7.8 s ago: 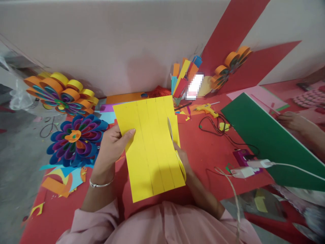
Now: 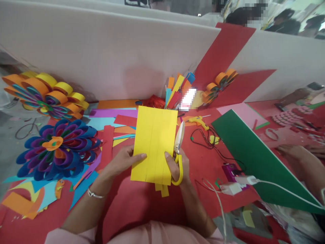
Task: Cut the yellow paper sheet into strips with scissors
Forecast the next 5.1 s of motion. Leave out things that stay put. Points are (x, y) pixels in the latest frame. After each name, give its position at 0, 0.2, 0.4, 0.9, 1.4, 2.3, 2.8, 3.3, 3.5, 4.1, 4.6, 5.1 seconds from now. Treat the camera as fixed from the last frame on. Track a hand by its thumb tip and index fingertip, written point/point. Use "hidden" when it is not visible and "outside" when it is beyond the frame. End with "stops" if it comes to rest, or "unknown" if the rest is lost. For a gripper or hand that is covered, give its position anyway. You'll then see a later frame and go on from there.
yellow paper sheet with pencil lines: (154, 145) (149, 140) (140, 135) (135, 132) (138, 126) (125, 91) (113, 83) (116, 75) (120, 75) (124, 77) stops
yellow-handled scissors: (178, 152) (177, 150) (176, 151) (176, 153) (174, 157) (170, 160) (165, 174) (161, 170) (161, 164) (158, 163) stops
left hand: (148, 155)/(149, 151) (148, 153)/(149, 151) (144, 150)/(145, 149) (144, 151)/(140, 153) (143, 151)/(143, 153) (129, 143)/(129, 143) (118, 142)/(122, 140) (119, 144)/(123, 143) (122, 141)/(124, 142) stops
right hand: (165, 152)/(165, 146) (167, 149)/(168, 146) (168, 149)/(168, 146) (167, 152)/(167, 150) (166, 153)/(168, 148) (161, 164)/(169, 148) (153, 180)/(158, 160) (152, 174)/(149, 158) (149, 169)/(150, 152) (146, 170)/(146, 165) (147, 167)/(147, 150) (147, 167)/(145, 163)

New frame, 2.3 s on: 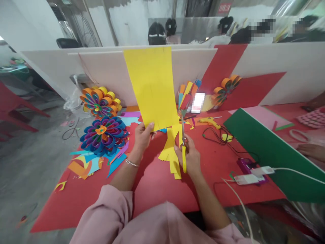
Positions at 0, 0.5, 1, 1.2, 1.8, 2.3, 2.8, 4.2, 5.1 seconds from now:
yellow paper sheet with pencil lines: (154, 89) (151, 83) (153, 79) (154, 79) (155, 81) (155, 80) (155, 81) stops
yellow-handled scissors: (183, 144) (180, 151) (177, 144) (176, 141) (174, 140) stops
left hand: (154, 123)/(153, 127) (151, 116)/(151, 119) stops
right hand: (176, 146)/(182, 135) (171, 154)/(174, 141) (170, 145)/(167, 139) (168, 142)/(168, 134) (166, 142)/(165, 143) (166, 141)/(165, 133) (166, 140)/(164, 141) (165, 140)/(164, 135) (165, 139)/(164, 135)

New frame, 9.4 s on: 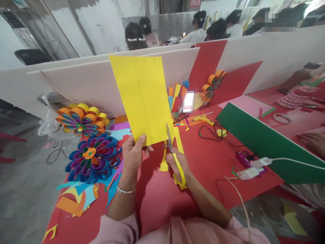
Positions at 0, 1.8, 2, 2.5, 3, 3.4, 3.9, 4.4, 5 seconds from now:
yellow paper sheet with pencil lines: (143, 101) (143, 105) (143, 117) (140, 113) (141, 113) (141, 112) (141, 112) (140, 111) (144, 108)
left hand: (147, 135)/(146, 138) (147, 135)/(146, 136) (141, 134)/(140, 130) (141, 134)/(138, 130) (143, 136)/(139, 132) (144, 137)/(141, 133) (143, 137)/(141, 132) (147, 140)/(142, 133) (148, 141)/(144, 133)

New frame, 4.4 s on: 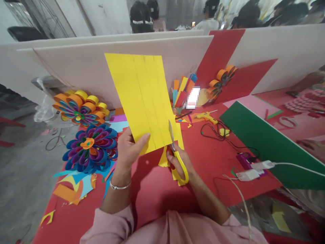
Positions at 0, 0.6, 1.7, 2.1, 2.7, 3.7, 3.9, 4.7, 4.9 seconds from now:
yellow paper sheet with pencil lines: (143, 103) (147, 100) (145, 103) (145, 103) (146, 108) (145, 115) (142, 114) (141, 121) (140, 120)
yellow-handled scissors: (174, 148) (174, 149) (174, 150) (174, 148) (173, 149) (174, 151) (174, 152) stops
left hand: (148, 134)/(143, 127) (149, 136)/(145, 127) (149, 135)/(146, 128) (148, 136)/(146, 128) (148, 133)/(144, 128) (141, 129)/(138, 124) (141, 130)/(137, 124) (143, 133)/(142, 127) (143, 134)/(143, 130)
right hand: (167, 156)/(167, 155) (168, 156)/(169, 158) (169, 155)/(165, 152) (169, 154)/(164, 151) (167, 153)/(175, 133) (169, 159)/(178, 137) (169, 160)/(172, 139) (169, 164)/(166, 144) (169, 163)/(164, 146)

